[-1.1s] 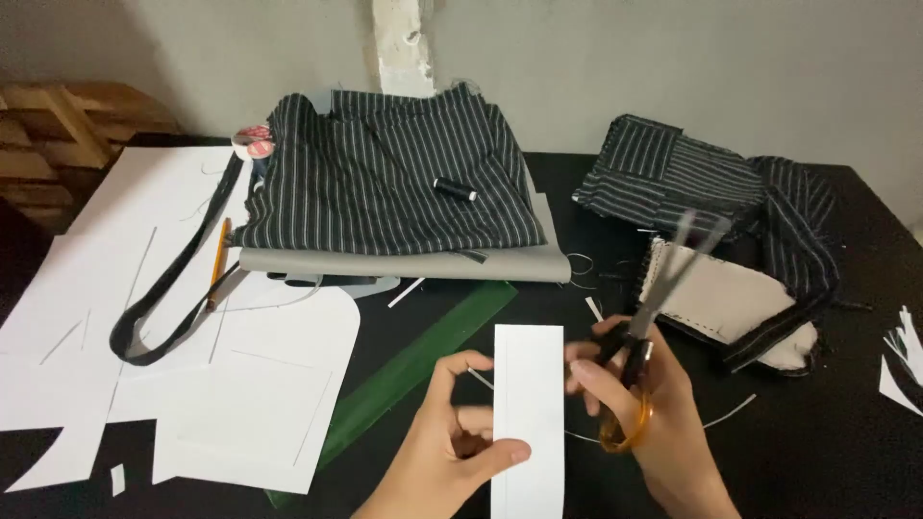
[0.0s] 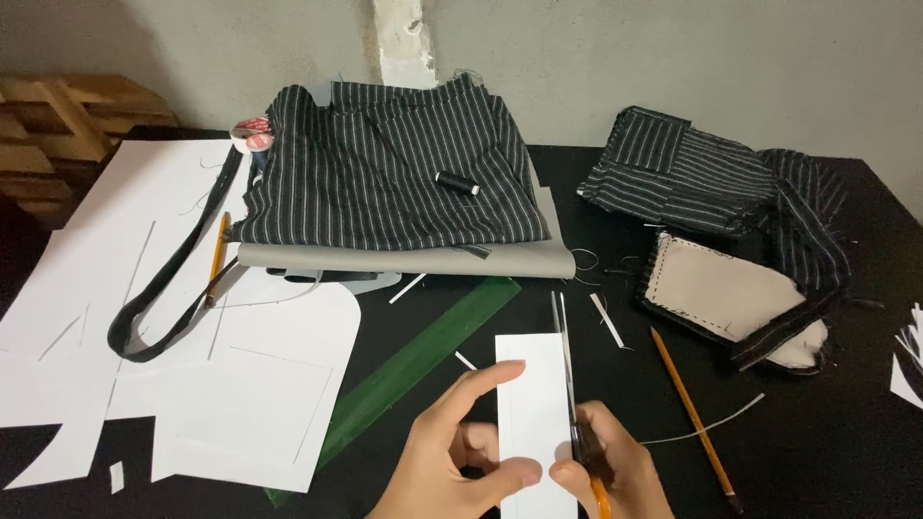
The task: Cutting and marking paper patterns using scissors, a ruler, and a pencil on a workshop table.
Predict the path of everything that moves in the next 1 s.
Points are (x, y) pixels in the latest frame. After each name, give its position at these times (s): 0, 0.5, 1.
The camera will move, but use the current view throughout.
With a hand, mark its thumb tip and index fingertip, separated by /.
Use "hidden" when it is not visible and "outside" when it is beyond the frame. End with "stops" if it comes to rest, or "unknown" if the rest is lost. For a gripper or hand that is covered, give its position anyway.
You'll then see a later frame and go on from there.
white rectangular paper strip: (535, 427) (536, 429) (575, 420)
scissors with orange and black handles: (575, 421) (577, 422) (681, 291)
left hand: (538, 468)/(524, 365) (538, 463)/(527, 366) (557, 507)/(508, 346)
right hand: (549, 449)/(549, 432) (547, 444)/(556, 439) (610, 345)/(629, 304)

